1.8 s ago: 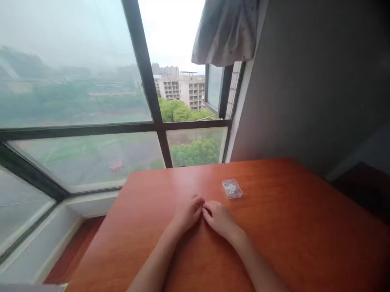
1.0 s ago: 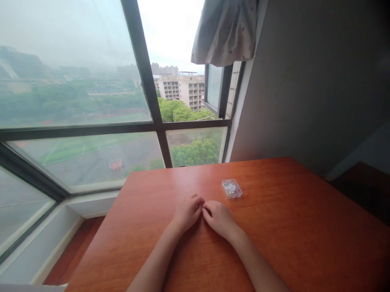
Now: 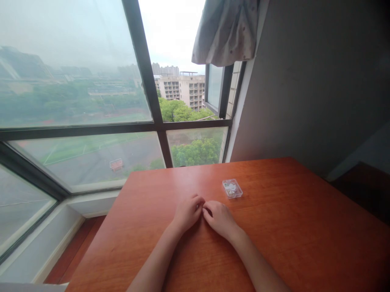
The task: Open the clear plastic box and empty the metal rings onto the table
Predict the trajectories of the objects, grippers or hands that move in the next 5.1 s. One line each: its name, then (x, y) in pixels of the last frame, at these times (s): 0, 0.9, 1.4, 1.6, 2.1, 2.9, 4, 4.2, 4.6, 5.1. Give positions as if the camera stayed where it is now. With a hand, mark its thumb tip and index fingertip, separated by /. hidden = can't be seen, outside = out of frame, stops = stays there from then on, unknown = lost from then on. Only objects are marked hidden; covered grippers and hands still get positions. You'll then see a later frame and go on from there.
clear plastic box base: (232, 190) (232, 190) (232, 190) (232, 190) (232, 190) (223, 192) (207, 199) stops
clear plastic box lid: (232, 187) (232, 187) (232, 187) (232, 187) (232, 187) (222, 189) (208, 196) (209, 197) stops
bunch of small metal rings: (232, 189) (232, 189) (232, 189) (232, 189) (232, 189) (222, 191) (208, 198) (209, 199) stops
left hand: (200, 206)/(203, 208) (200, 207)/(205, 208) (201, 206)/(204, 209) (201, 206)/(204, 208) (202, 205)/(205, 207) (202, 205)/(205, 205) (206, 209)/(203, 187) (207, 211)/(204, 188) (208, 210)/(207, 188) (209, 215)/(208, 190)
right hand: (206, 210)/(204, 214) (206, 210)/(203, 214) (206, 209)/(203, 213) (206, 209)/(204, 214) (225, 193)/(227, 182) (220, 197)/(230, 187) (205, 203)/(212, 192) (206, 203)/(212, 187) (208, 203)/(210, 188) (205, 204)/(209, 190)

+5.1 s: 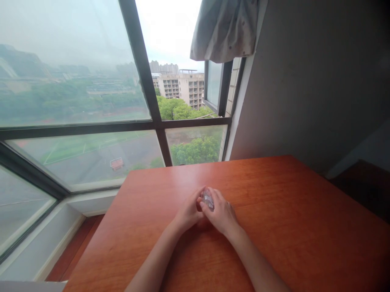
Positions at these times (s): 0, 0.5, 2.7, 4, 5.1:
clear plastic box base: (206, 200) (205, 201) (144, 191) hidden (159, 181)
bunch of small metal rings: (208, 200) (207, 201) (149, 200) (154, 199) (154, 199)
left hand: (208, 213)/(207, 188) (206, 211)/(207, 189) (147, 199)/(153, 182) unknown
right hand: (204, 202)/(207, 188) (203, 203)/(205, 189) (207, 198)/(208, 188) (208, 199)/(206, 189) (213, 199)/(212, 190)

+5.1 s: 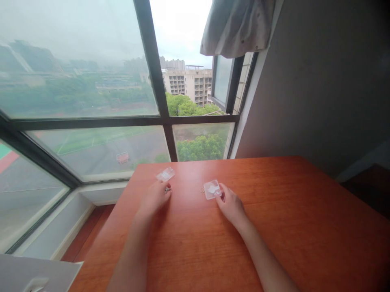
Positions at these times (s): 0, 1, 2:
clear plastic box lid: (212, 190) (202, 194) (185, 182)
left hand: (169, 189)/(169, 190) (176, 189)/(177, 189) (190, 193)/(192, 188)
right hand: (218, 195)/(217, 186) (210, 203)/(205, 203) (209, 207)/(200, 204)

